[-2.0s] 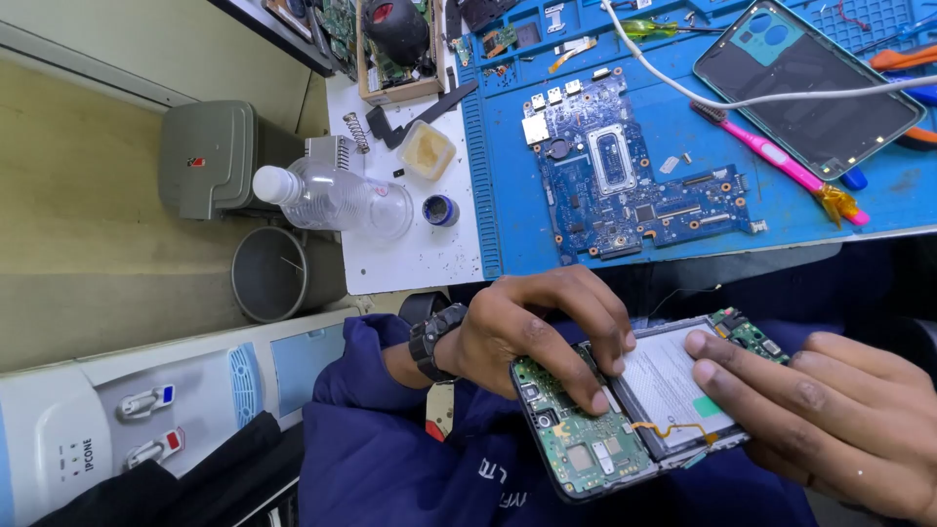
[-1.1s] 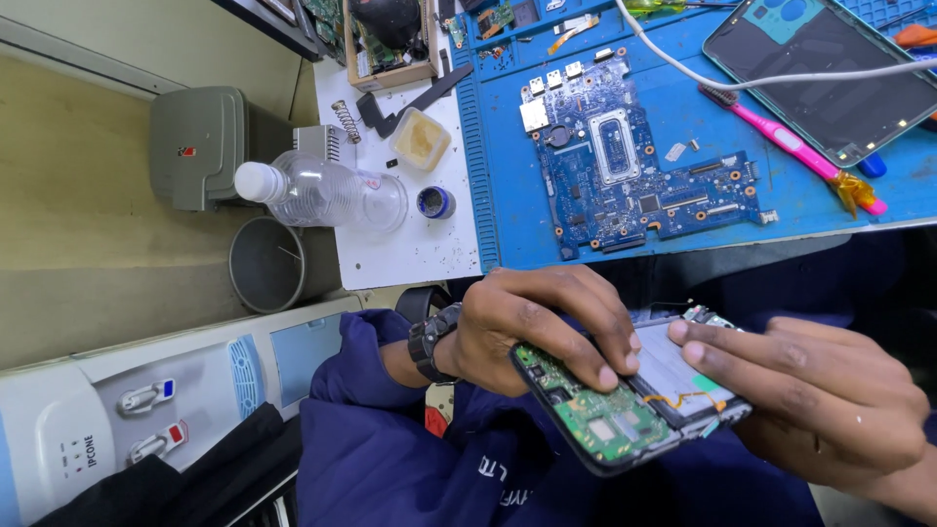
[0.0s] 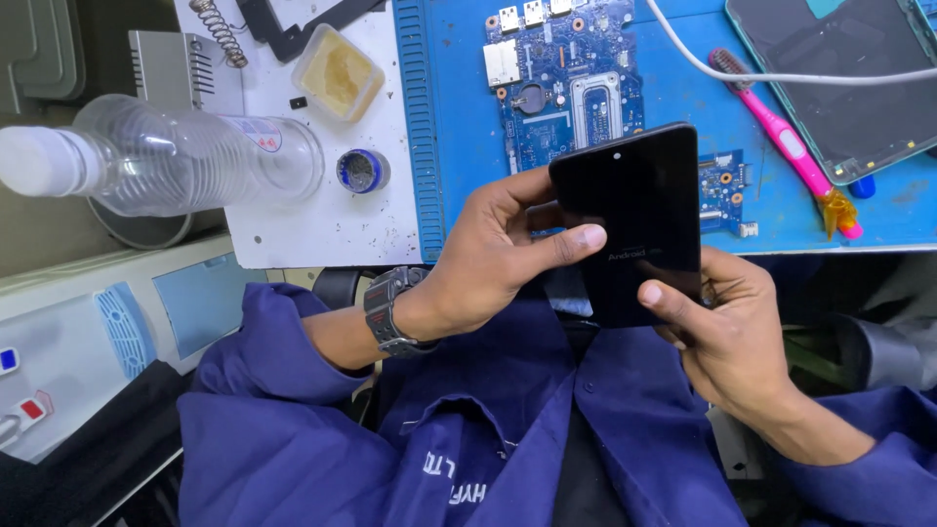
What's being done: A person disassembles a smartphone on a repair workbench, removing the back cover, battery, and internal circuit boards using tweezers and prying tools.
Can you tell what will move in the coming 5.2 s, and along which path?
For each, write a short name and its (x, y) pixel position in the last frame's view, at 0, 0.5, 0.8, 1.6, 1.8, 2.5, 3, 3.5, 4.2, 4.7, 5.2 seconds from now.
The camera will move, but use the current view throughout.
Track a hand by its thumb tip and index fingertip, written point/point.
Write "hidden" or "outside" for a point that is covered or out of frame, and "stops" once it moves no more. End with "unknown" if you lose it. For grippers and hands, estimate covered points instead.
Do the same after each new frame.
black smartphone with open back: (632, 227) (588, 182) (571, 168) (548, 142) (546, 144) (547, 167) stops
left hand: (601, 233)/(613, 180) (559, 190)/(570, 142) (544, 177)/(554, 134) (524, 149)/(535, 115) (520, 147)/(532, 110) (517, 161)/(536, 124) stops
right hand: (643, 288)/(645, 269) (728, 263)/(708, 219) (711, 430)/(768, 445) (791, 334)/(813, 389) (794, 323)/(855, 369) (717, 226)/(705, 186) (718, 232)/(704, 194) (712, 232)/(699, 193) (706, 234)/(690, 200) (706, 234)/(688, 203) (710, 229)/(695, 199)

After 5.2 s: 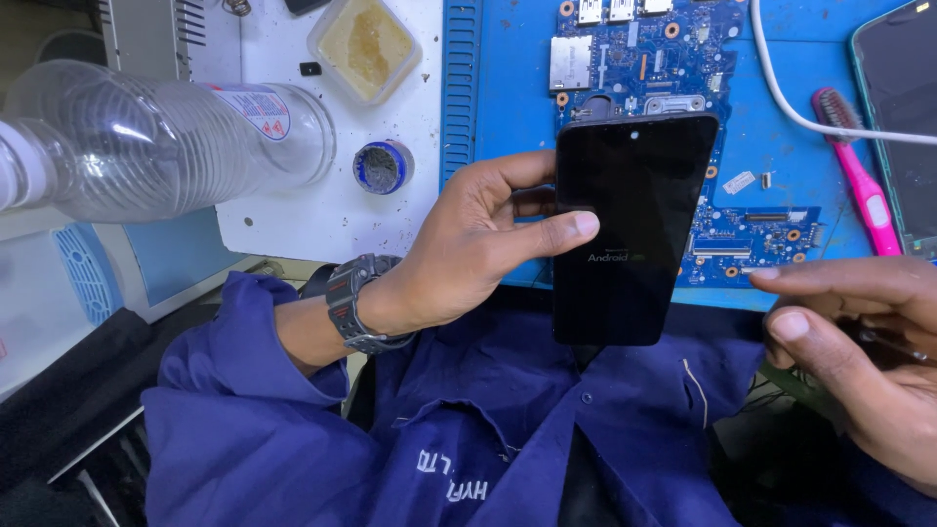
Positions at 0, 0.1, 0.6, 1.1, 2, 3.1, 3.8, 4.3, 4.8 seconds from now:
black smartphone with open back: (625, 230) (625, 228) (627, 226) (628, 226) (628, 228) (621, 247) (613, 261) (615, 270) (620, 273)
small black screwdriver: (883, 341) (887, 329) (808, 183) (807, 162) (801, 214) hidden hidden hidden (787, 197)
left hand: (589, 221)/(617, 164) (589, 220)/(617, 161) (594, 217)/(617, 166) (595, 218)/(619, 158) (594, 221)/(619, 156) (592, 231)/(625, 177) (588, 244)/(618, 189) (591, 254)/(623, 194) (594, 258)/(621, 193)
right hand: (782, 312)/(767, 270) (781, 298)/(769, 255) (832, 199)/(825, 149) (845, 185)/(824, 135) (755, 170)/(780, 180) outside outside (902, 105)/(910, 124) (737, 278)/(743, 252)

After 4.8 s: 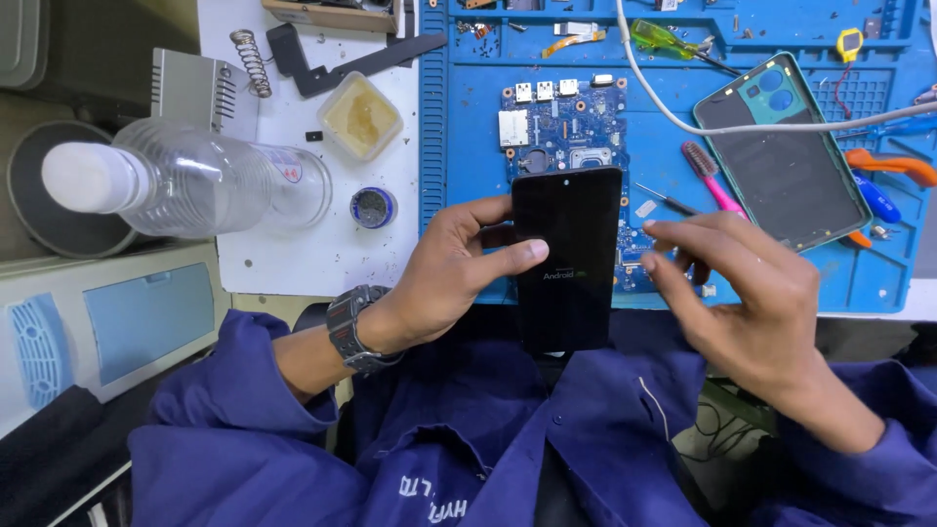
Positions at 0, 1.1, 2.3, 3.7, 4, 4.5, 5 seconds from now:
black smartphone with open back: (565, 259) (623, 384) (623, 360) (604, 340) (599, 341) (597, 342) (595, 349)
left hand: (545, 247)/(559, 202) (609, 444)/(643, 439) (586, 377)/(603, 365) (584, 388)/(592, 385) (581, 402)/(596, 395) (584, 401)/(593, 393) (589, 406)/(596, 401)
right hand: (646, 255)/(647, 235) (664, 370)/(666, 354) (677, 386)/(684, 362) (656, 376)/(663, 347) (648, 357)/(657, 343) (654, 361)/(670, 344) (643, 343)/(645, 332)

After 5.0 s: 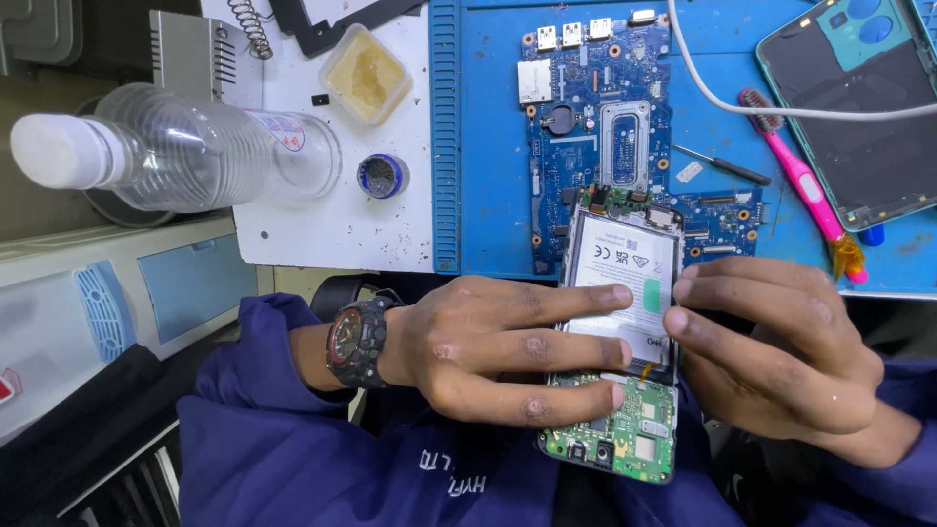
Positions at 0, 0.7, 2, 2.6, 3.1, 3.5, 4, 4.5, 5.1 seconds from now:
black smartphone with open back: (615, 334) (619, 337) (624, 351) (614, 270) (616, 250) (606, 248) stops
left hand: (602, 400)/(610, 395) (606, 401)/(617, 396) (589, 385)/(621, 376) (589, 288)/(594, 246) (577, 245)/(592, 221) (572, 243)/(576, 216) (578, 242)/(571, 225) (581, 238)/(589, 199) (580, 241)/(590, 196)
right hand: (674, 327)/(676, 316) (660, 364)/(642, 328) (669, 359)/(650, 331) (663, 308)/(672, 284) (651, 304)/(650, 261) (648, 303)/(647, 252) (651, 304)/(641, 255) (649, 303)/(642, 265) (649, 297)/(636, 249)

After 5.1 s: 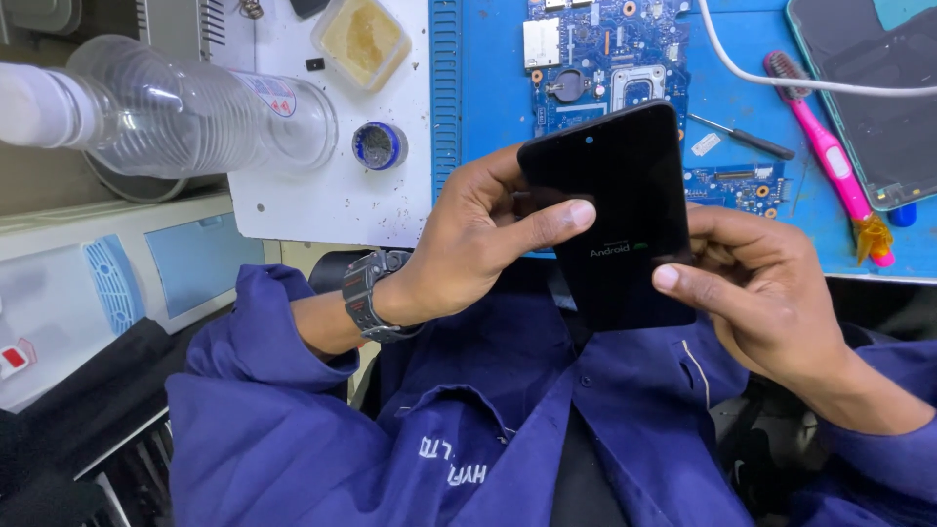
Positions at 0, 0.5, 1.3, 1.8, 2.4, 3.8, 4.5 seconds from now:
black smartphone with open back: (612, 218) (609, 201) (612, 194) (616, 197) (596, 404) (602, 400) (604, 389)
left hand: (584, 215)/(597, 167) (580, 193)/(590, 149) (577, 190)/(588, 163) (579, 196)/(593, 161) (543, 380)/(598, 389) (575, 389)/(593, 410) (583, 368)/(591, 379)
right hand: (658, 277)/(645, 227) (648, 272)/(646, 230) (647, 251)/(657, 225) (649, 259)/(663, 229) (663, 422)/(650, 360) (667, 457)/(645, 360) (677, 438)/(646, 345)

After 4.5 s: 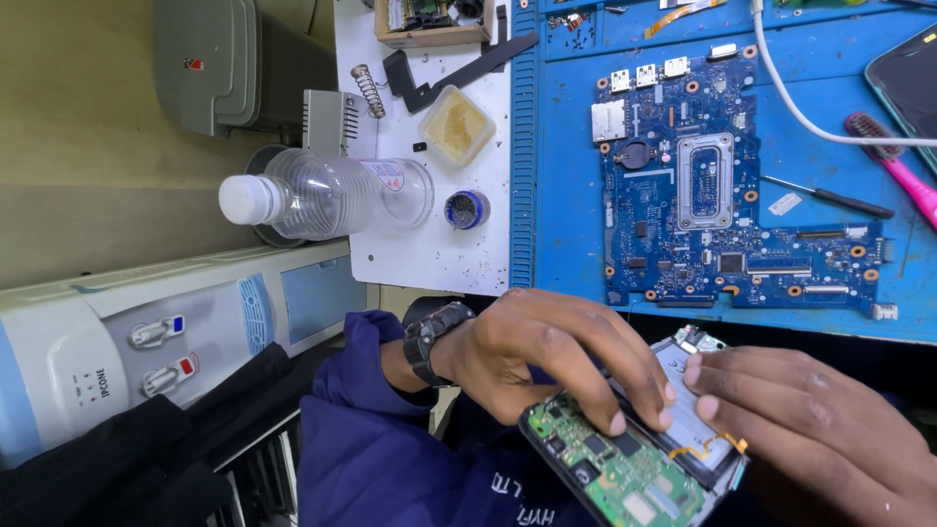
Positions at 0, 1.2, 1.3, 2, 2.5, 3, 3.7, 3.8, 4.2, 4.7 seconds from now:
black smartphone with open back: (641, 436) (673, 267) (674, 264) (668, 256) (661, 253) (659, 249) (605, 269) (577, 270) (529, 329) (519, 330)
left hand: (616, 413)/(613, 419) (633, 266)/(647, 230) (633, 262)/(649, 223) (630, 245)/(641, 230) (623, 243)/(637, 215) (616, 238)/(623, 225) (568, 255)/(580, 224) (539, 256)/(550, 230) (491, 310)/(506, 294) (481, 312)/(493, 296)
right hand: (729, 500)/(694, 400) (706, 327)/(717, 288) (708, 324)/(717, 281) (703, 313)/(710, 284) (710, 328)/(710, 277) (714, 319)/(720, 288) (747, 320)/(716, 271) (751, 319)/(763, 270) (664, 334)/(707, 255) (702, 336)/(695, 270)

